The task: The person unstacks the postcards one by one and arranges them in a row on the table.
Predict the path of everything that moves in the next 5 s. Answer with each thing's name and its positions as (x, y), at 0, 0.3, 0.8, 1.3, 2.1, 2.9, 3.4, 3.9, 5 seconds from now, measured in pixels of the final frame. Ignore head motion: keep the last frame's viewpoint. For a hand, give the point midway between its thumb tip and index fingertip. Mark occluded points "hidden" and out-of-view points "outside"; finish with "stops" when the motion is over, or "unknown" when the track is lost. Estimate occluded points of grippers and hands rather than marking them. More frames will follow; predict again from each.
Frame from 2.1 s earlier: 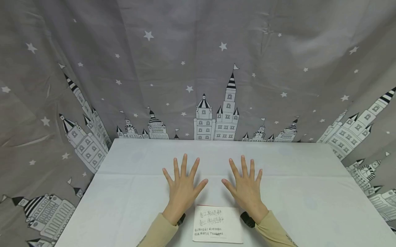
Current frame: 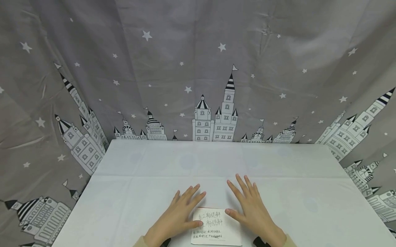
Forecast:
white postcard with black handwriting: (216, 226) (216, 226) (216, 226) (217, 229) (217, 231) (212, 227) (201, 213) (192, 205) (180, 193)
left hand: (196, 207) (198, 220) (199, 227) (202, 230) (200, 232) (196, 229) (181, 215) (171, 206) (160, 194)
right hand: (219, 195) (219, 206) (218, 224) (217, 231) (217, 232) (214, 228) (206, 216) (196, 206) (185, 194)

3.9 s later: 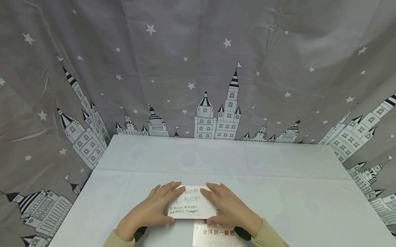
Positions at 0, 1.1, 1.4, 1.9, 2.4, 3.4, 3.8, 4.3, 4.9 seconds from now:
white postcard with black handwriting: (192, 202) (181, 191) (178, 188) (174, 183) (172, 178) (170, 169) (168, 167) (168, 164) (169, 161)
left hand: (172, 203) (161, 191) (159, 188) (155, 183) (152, 177) (152, 170) (152, 167) (152, 164) (152, 161)
right hand: (197, 204) (186, 191) (183, 188) (179, 184) (176, 178) (173, 170) (173, 168) (172, 165) (171, 163)

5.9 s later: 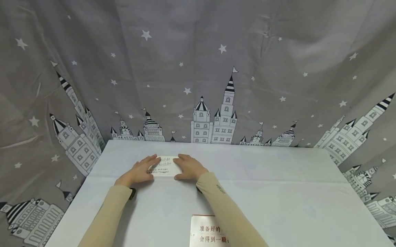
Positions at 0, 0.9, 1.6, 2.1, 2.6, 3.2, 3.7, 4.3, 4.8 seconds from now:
left hand: (149, 167) (158, 171) (165, 178) (170, 183) unknown
right hand: (167, 168) (171, 169) (182, 176) (191, 182) (202, 186) unknown

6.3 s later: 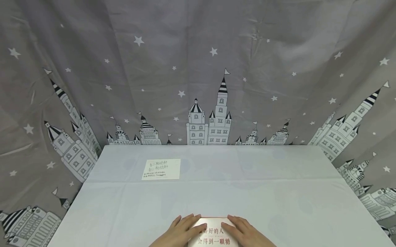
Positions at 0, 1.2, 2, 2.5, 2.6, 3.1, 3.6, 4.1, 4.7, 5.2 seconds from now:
pink postcard with red Chinese text: (213, 237) (210, 229) (207, 218) (204, 210) (204, 208) (203, 202) (203, 197) (202, 191) (201, 185) (201, 180)
left hand: (198, 238) (191, 231) (185, 220) (183, 212) (183, 210) (183, 203) (182, 198) (182, 192) (182, 186) (182, 181)
right hand: (215, 238) (213, 233) (212, 219) (210, 211) (210, 210) (209, 203) (208, 198) (208, 193) (206, 186) unknown

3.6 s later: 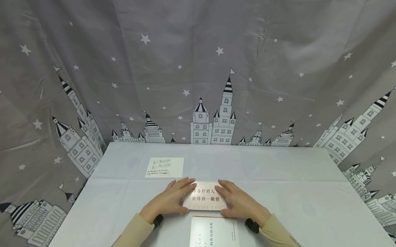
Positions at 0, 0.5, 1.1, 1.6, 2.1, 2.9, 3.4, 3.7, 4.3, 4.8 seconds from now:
pink postcard with red Chinese text: (205, 196) (205, 190) (204, 184) (204, 179) (203, 175) (203, 171) stops
left hand: (185, 197) (185, 191) (185, 185) (185, 180) (185, 176) (185, 171) stops
right hand: (211, 197) (210, 192) (209, 186) unknown

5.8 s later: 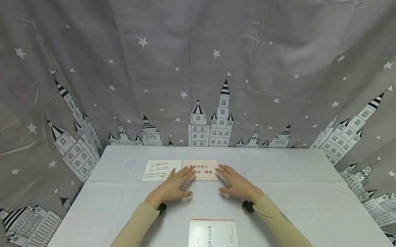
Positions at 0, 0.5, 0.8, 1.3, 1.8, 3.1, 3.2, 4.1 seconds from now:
left hand: (187, 181) (189, 193) (190, 203) (192, 218) (196, 235) (198, 239) stops
right hand: (210, 179) (212, 188) (215, 196) (217, 212) (217, 231) (213, 240) stops

